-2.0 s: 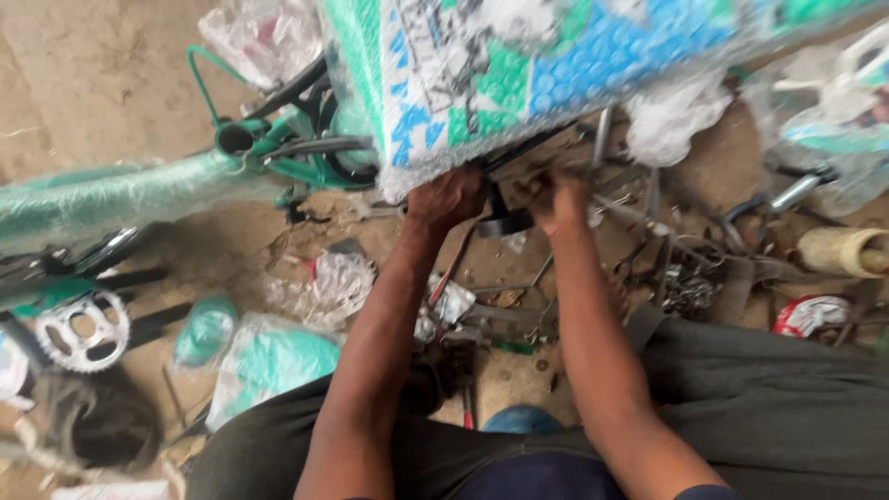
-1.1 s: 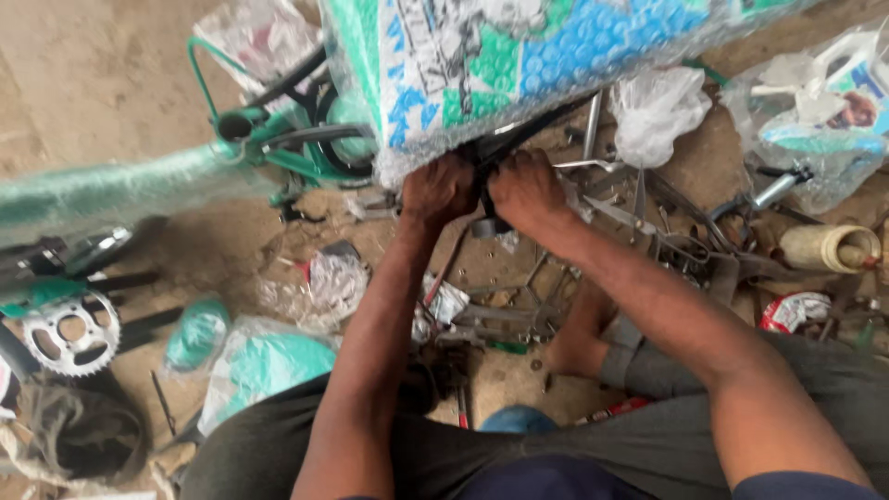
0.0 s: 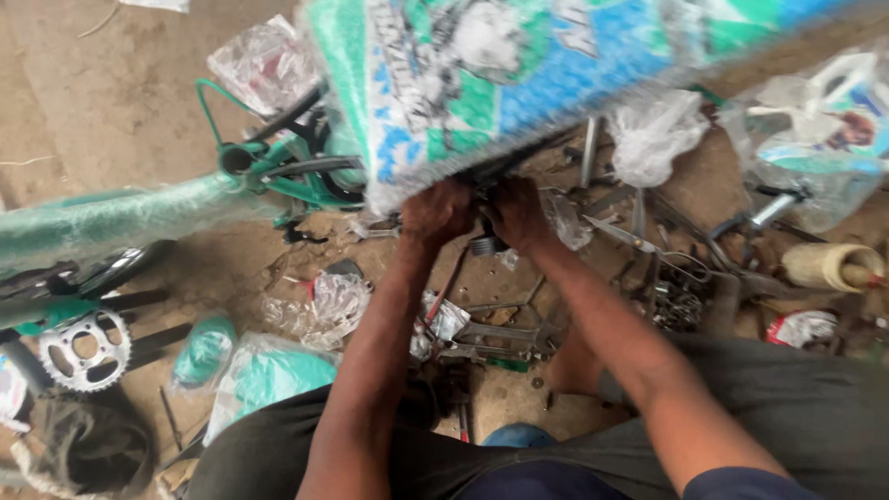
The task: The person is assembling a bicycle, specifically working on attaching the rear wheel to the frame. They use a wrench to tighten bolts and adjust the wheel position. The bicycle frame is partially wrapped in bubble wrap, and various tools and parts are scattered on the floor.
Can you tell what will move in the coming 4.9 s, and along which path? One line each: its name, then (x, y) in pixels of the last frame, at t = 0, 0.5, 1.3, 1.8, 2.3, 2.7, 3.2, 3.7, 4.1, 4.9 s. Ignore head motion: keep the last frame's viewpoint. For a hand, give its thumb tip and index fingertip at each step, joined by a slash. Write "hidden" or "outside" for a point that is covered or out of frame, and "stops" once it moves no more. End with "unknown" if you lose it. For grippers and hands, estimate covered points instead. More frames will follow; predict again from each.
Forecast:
green bicycle partly in bubble wrap: (354, 167) (355, 166) (351, 163) (359, 148) (362, 143) (357, 141) (344, 156) (360, 159) (341, 174) (355, 160)
silver wrench: (503, 206) hidden hidden (567, 244) (525, 234) (557, 168) (500, 192) (554, 186) stops
left hand: (478, 199)/(463, 183) (466, 185)/(466, 178) (472, 189)/(474, 179) (468, 178)/(469, 167) (466, 183)/(468, 179) (463, 178)/(462, 178) (460, 189)/(460, 191) (461, 194)/(457, 197) (457, 186)/(453, 188) (458, 196)/(455, 200)
right hand: (485, 206)/(491, 197) (562, 163)/(549, 165) (499, 194)/(502, 182) (566, 259)/(569, 242) (527, 235)/(510, 217) (528, 188)/(522, 185) (488, 190)/(495, 182) (516, 199)/(514, 197) (514, 178)/(511, 172) (516, 208)/(520, 207)

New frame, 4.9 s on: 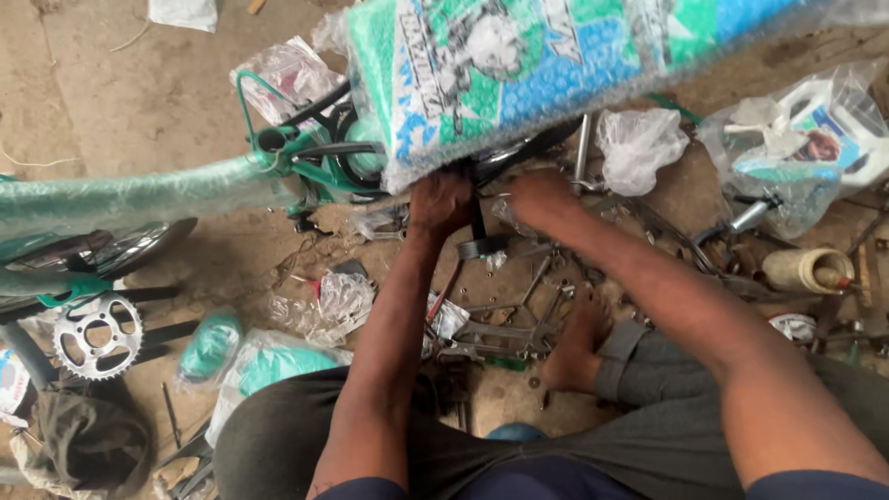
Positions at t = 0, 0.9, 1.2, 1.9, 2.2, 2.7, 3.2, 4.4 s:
green bicycle partly in bubble wrap: (368, 153) (355, 137) (367, 142) (357, 149) (363, 142) (365, 149) (349, 162) (343, 169)
silver wrench: (558, 186) (515, 189) (560, 179) (525, 181) (513, 181) (542, 187) hidden hidden
left hand: (465, 190)/(462, 194) (463, 179)/(460, 179) (468, 183)/(464, 190) (462, 173)/(461, 171) (466, 172)/(464, 171) (464, 182)/(465, 168) (458, 171)/(456, 168) (458, 168)/(456, 165)
right hand: (519, 203)/(523, 203) (510, 205)/(495, 194) (510, 201)/(511, 200) (513, 185)/(511, 152) (496, 185)/(491, 171) (532, 196)/(535, 192) (513, 176)/(517, 171) (524, 187)/(525, 176)

